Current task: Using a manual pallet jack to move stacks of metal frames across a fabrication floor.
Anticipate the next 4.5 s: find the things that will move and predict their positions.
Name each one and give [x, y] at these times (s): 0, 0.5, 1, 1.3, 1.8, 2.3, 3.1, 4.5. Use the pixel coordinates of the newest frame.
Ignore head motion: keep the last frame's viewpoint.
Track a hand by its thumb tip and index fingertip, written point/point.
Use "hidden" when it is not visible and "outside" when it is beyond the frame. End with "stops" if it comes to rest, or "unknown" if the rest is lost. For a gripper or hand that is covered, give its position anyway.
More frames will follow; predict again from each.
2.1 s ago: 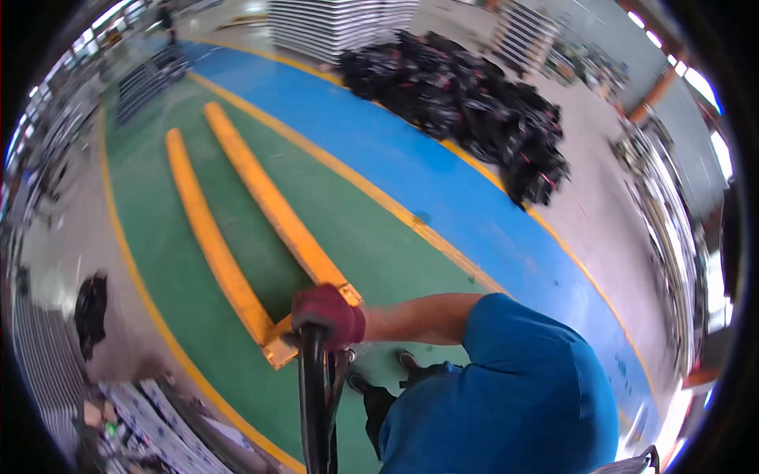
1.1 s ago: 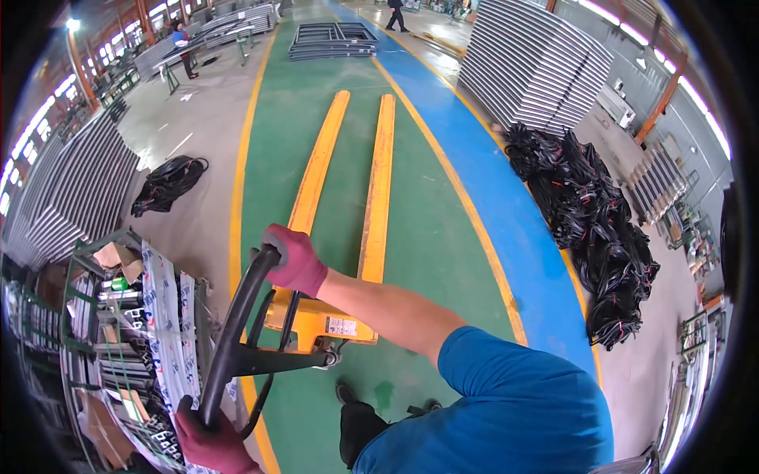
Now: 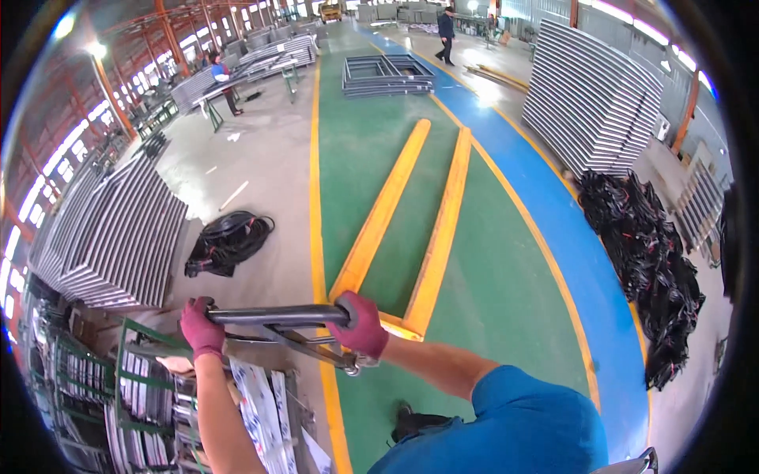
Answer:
yellow manual pallet jack with black handle: [377, 322] [349, 229] [373, 148] [392, 123] [427, 97] [465, 93] [508, 81] [496, 54]
left hand: [212, 310]/[209, 302] [261, 205]/[256, 189] [318, 124]/[319, 120] [348, 99]/[350, 93] [404, 77]/[407, 72] [479, 76]/[479, 71] [509, 65]/[509, 62] [491, 46]/[489, 42]
right hand: [330, 319]/[338, 308] [351, 209]/[360, 201] [387, 140]/[394, 136] [406, 115]/[411, 113] [438, 96]/[443, 96] [518, 97]/[521, 98] [544, 84]/[548, 87] [515, 54]/[517, 54]

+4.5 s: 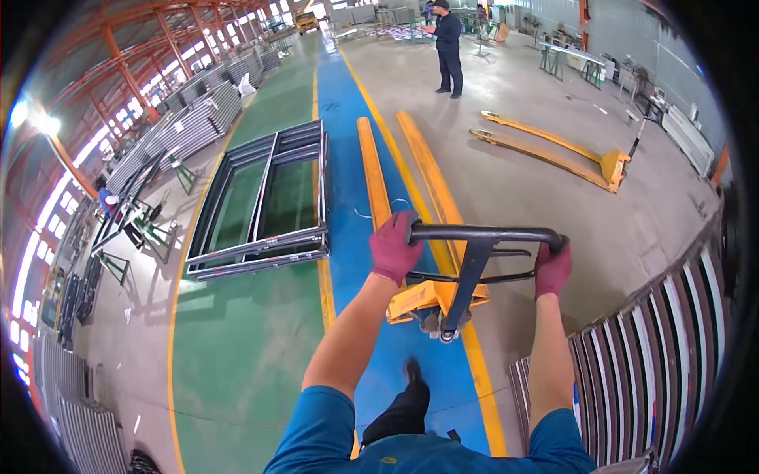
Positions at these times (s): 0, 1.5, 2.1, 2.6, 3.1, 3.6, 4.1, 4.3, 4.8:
yellow manual pallet jack with black handle: [439, 292] [410, 75] [396, 54] [383, 46] [369, 42] [360, 36] [348, 34] [346, 34] [340, 32]
left hand: [420, 236]/[414, 216] [391, 62]/[389, 57] [379, 47]/[378, 44] [367, 41]/[366, 39] [359, 38]/[358, 36] [349, 34]/[349, 33] [341, 32]/[340, 31] [339, 31]/[338, 31] [334, 31]/[333, 30]
right hand: [545, 246]/[555, 237] [433, 59]/[434, 57] [411, 44]/[412, 41] [393, 37]/[394, 36] [380, 32]/[382, 31] [368, 29]/[369, 28] [357, 27]/[358, 27] [354, 27]/[355, 26] [346, 27]/[347, 26]

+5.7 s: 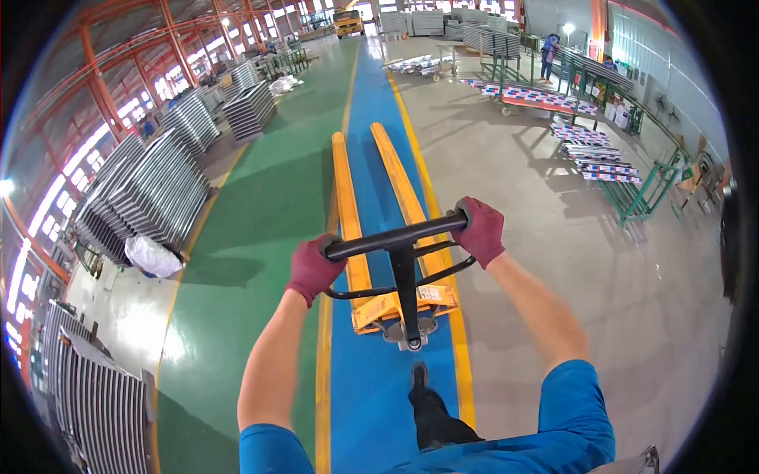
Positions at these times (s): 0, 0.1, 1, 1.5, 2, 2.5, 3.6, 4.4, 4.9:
yellow manual pallet jack with black handle: [404, 301] [395, 255] [343, 106] [338, 83] [330, 71] [330, 62] [325, 53] [326, 48] [330, 44]
left hand: [346, 260]/[341, 250] [343, 219]/[339, 210] [329, 95]/[328, 93] [322, 79]/[321, 79] [320, 67]/[319, 66] [317, 60]/[316, 60] [317, 51]/[317, 51] [321, 47]/[320, 46] [324, 44]/[323, 44]
right hand: [452, 222]/[460, 212] [438, 191]/[444, 181] [370, 82]/[373, 80] [353, 70]/[353, 67] [344, 60]/[344, 58] [337, 54]/[337, 52] [332, 47]/[333, 46] [333, 44]/[334, 42] [334, 40]/[335, 39]

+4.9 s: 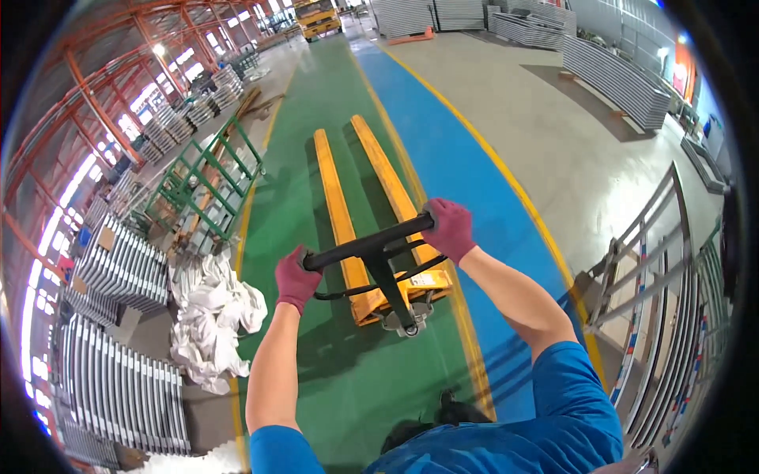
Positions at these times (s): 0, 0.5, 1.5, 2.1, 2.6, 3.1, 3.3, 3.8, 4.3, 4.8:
yellow manual pallet jack with black handle: [398, 292] [335, 150] [312, 77] [308, 63] [304, 57] [304, 52] [306, 49] [305, 47] [301, 44] [297, 42]
left hand: [320, 263]/[312, 257] [302, 136]/[300, 132] [294, 74]/[292, 72] [294, 60]/[293, 60] [294, 54]/[293, 54] [298, 49]/[297, 48] [299, 48]/[299, 47] [303, 43]/[302, 42] [299, 41]/[298, 41] [290, 43]/[289, 42]
right hand: [424, 225]/[428, 211] [364, 112]/[364, 105] [326, 60]/[326, 58] [318, 52]/[318, 50] [314, 47]/[314, 45] [314, 43]/[315, 41] [315, 41]/[315, 40] [317, 37]/[317, 36] [311, 37]/[311, 36] [301, 38]/[301, 37]

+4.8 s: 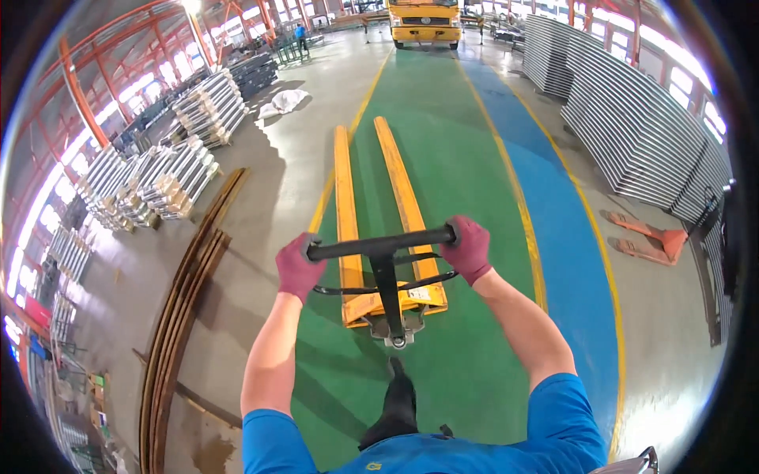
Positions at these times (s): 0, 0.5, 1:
yellow manual pallet jack with black handle: [393, 299] [372, 150] [372, 96]
left hand: [323, 253]/[317, 241] [338, 129]/[336, 122] [342, 85]/[342, 82]
right hand: [445, 235]/[450, 227] [411, 119]/[413, 114] [391, 80]/[393, 76]

